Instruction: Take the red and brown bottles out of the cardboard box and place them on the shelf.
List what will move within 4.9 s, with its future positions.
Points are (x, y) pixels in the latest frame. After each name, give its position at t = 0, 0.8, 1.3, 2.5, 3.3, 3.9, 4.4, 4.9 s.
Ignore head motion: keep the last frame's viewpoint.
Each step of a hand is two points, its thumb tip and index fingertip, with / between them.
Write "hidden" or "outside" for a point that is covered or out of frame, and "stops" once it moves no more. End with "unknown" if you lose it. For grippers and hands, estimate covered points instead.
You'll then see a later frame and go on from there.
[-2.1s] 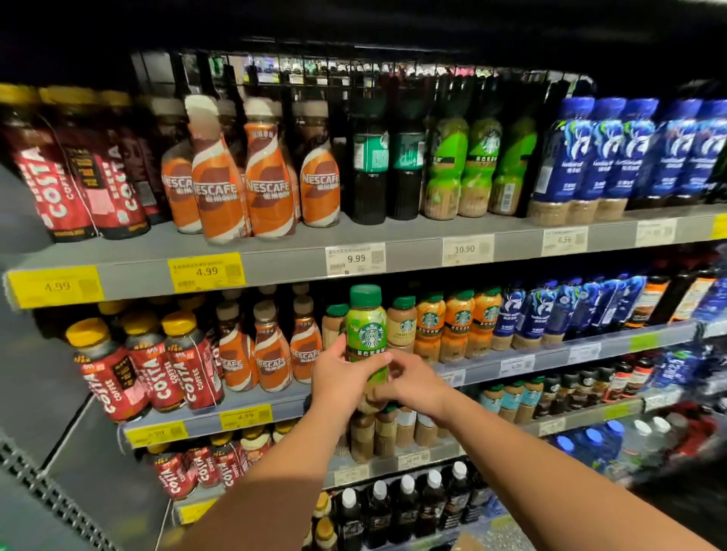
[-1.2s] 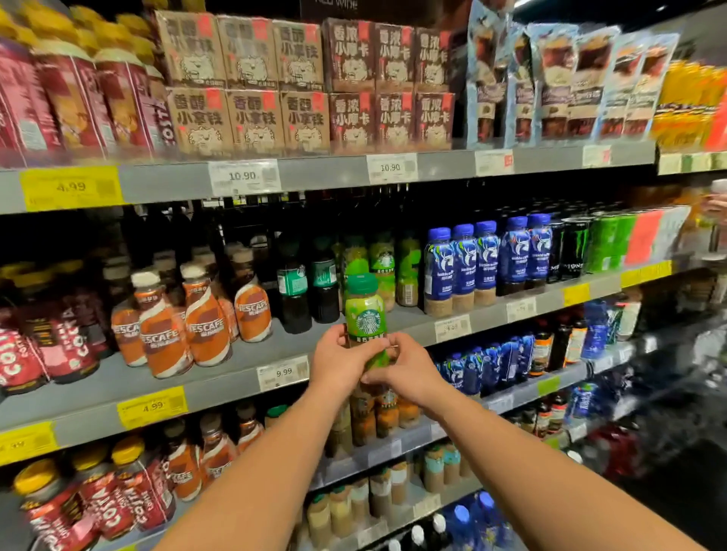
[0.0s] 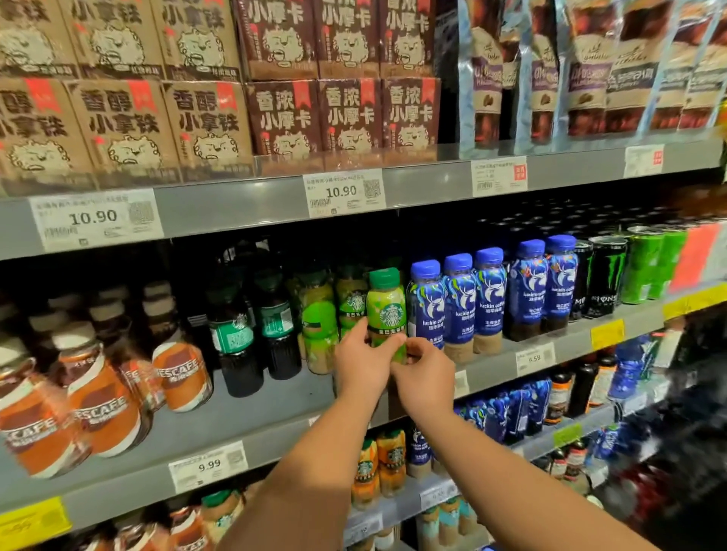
left hand: (404, 331)/(385, 320) (330, 426)/(317, 410) outside outside outside outside outside outside
right hand: (390, 359)/(395, 346) (372, 399)/(377, 384) outside outside outside outside outside outside

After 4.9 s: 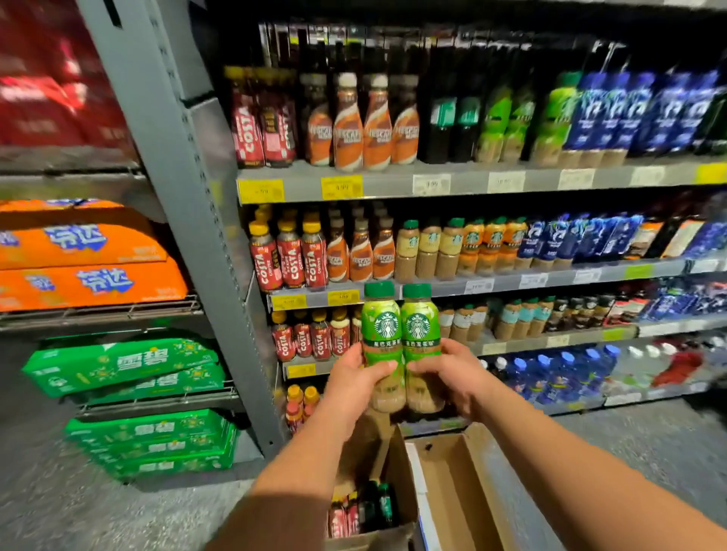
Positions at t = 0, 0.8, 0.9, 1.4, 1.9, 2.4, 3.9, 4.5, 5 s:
light green Starbucks latte bottle: (383, 347) (458, 177) (468, 154) (526, 104) (516, 91) (502, 113) (499, 123) stops
light green Starbucks latte bottle: (421, 347) (507, 174) (516, 154) (558, 110) (546, 92) (532, 107) (527, 120) stops
left hand: (395, 365)/(391, 346) (470, 200)/(465, 181) (478, 177)/(475, 159) (534, 122)/(529, 102) (523, 108)/(514, 96) (508, 130)/(500, 118) (507, 149)/(485, 143) (482, 156)/(480, 154) (447, 226)/(440, 223)
right hand: (408, 372)/(410, 352) (479, 198)/(485, 184) (488, 181)/(494, 168) (536, 128)/(545, 118) (531, 111)/(547, 93) (518, 125)/(530, 112) (515, 150)/(531, 147) (521, 168)/(525, 168) (482, 214)/(477, 210)

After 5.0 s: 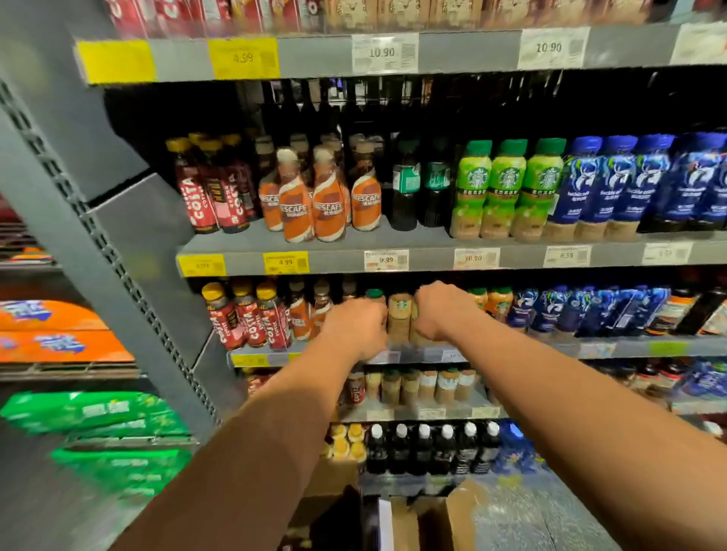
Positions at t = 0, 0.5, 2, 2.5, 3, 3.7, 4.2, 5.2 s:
dark Starbucks Americano bottle: hidden hidden outside outside outside (299, 538) (263, 533) (166, 324)
dark Starbucks Americano bottle: hidden hidden outside outside outside (320, 545) (297, 531) (224, 331)
left hand: (381, 327)/(380, 318) (303, 478)/(298, 464) outside outside outside outside/(306, 543) outside/(277, 525) (190, 336)/(204, 318)
right hand: (424, 316)/(424, 304) (347, 457)/(351, 435) outside outside outside outside outside/(296, 531) (197, 390)/(214, 335)

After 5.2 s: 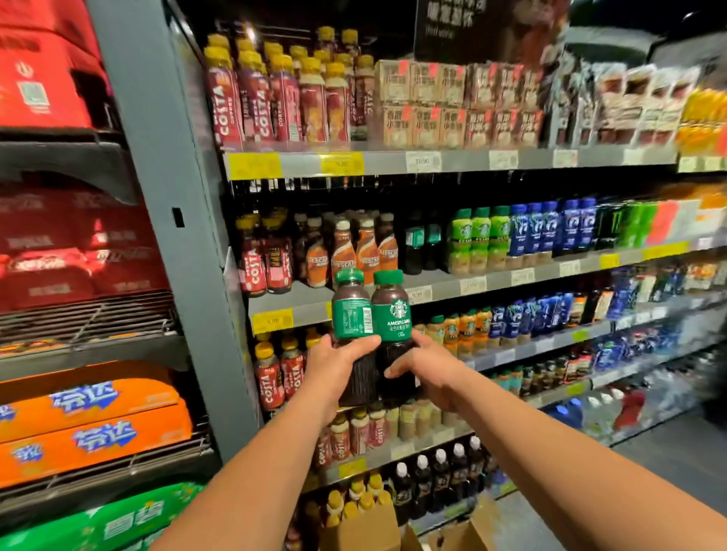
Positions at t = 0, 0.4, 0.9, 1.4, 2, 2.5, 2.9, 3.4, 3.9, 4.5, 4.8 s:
dark Starbucks Americano bottle: (354, 336) (386, 307) (430, 276) (434, 244) (423, 243) stops
dark Starbucks Americano bottle: (394, 334) (418, 304) (458, 271) (455, 245) (443, 241) stops
left hand: (380, 338)/(366, 333) (400, 303)/(398, 298) (462, 273)/(427, 259) (457, 241)/(430, 230) (437, 247)/(420, 236) (432, 250)/(415, 239) (432, 257)/(415, 246) (424, 261)/(414, 250) (442, 287)/(433, 285) (433, 423)/(419, 424) (396, 479)/(390, 485)
right hand: (387, 380)/(379, 342) (409, 340)/(402, 308) (461, 301)/(445, 277) (455, 266)/(453, 250) (435, 256)/(448, 244) (432, 260)/(443, 251) (433, 260)/(449, 255) (445, 268)/(450, 268) (462, 287)/(460, 279) (443, 408)/(443, 403) (425, 470)/(420, 464)

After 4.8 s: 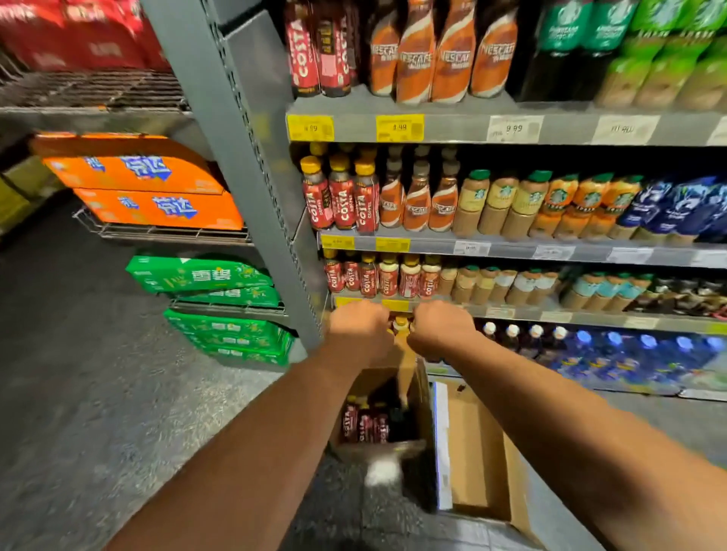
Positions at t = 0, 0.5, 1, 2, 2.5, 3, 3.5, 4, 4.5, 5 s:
dark Starbucks Americano bottle: (396, 423) (396, 423) (396, 423) (400, 426) (388, 375) (398, 328) (427, 261) (411, 144) (458, 75) (507, 10)
red Costa coffee bottle with yellow cap: (381, 427) (381, 427) (381, 427) (384, 429) (367, 378) (368, 335) (379, 258) (358, 147) (401, 84) (428, 22)
left hand: (383, 326)/(377, 328) (371, 376)/(368, 377) (373, 415)/(373, 414) (390, 434)/(382, 430) (381, 387)/(378, 376) (392, 336)/(382, 326) (411, 264)/(405, 248) (388, 159)/(384, 139) (437, 88)/(419, 68) (459, 29)/(434, 3)
right hand: (419, 330)/(420, 323) (402, 376)/(409, 379) (393, 417)/(396, 418) (392, 444)/(400, 436) (372, 392)/(385, 383) (381, 353)/(385, 339) (399, 285)/(405, 256) (383, 166)/(396, 146) (424, 101)/(448, 82) (480, 35)/(509, 10)

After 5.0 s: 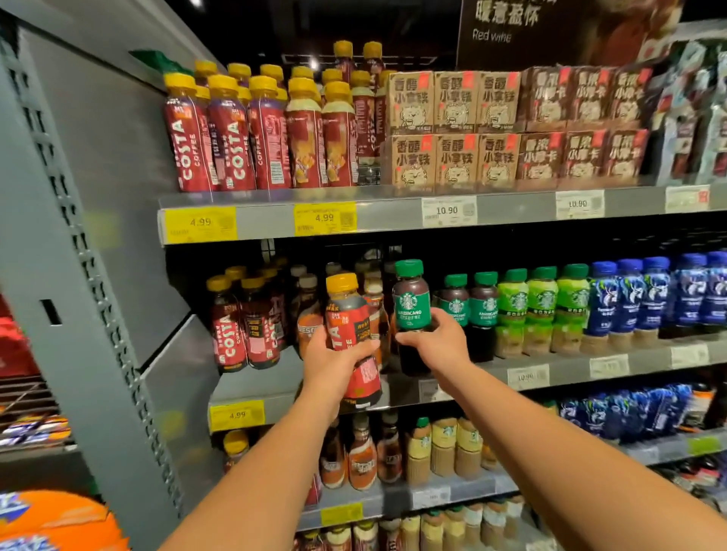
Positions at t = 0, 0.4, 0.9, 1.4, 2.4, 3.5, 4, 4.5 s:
red Costa coffee bottle with yellow cap: (352, 340) (355, 332) (366, 331) (346, 334) (235, 334) (215, 344) stops
left hand: (379, 343)/(354, 323) (382, 332)/(360, 316) (390, 333)/(369, 316) (371, 330)/(347, 323) (195, 338)/(226, 347) (209, 363)/(218, 364) (234, 441)/(230, 438) outside
right hand: (396, 336)/(412, 313) (396, 331)/(412, 318) (410, 333)/(429, 320) (394, 337)/(403, 325) (224, 375)/(237, 350) (227, 375)/(232, 360) (272, 416)/(277, 410) outside

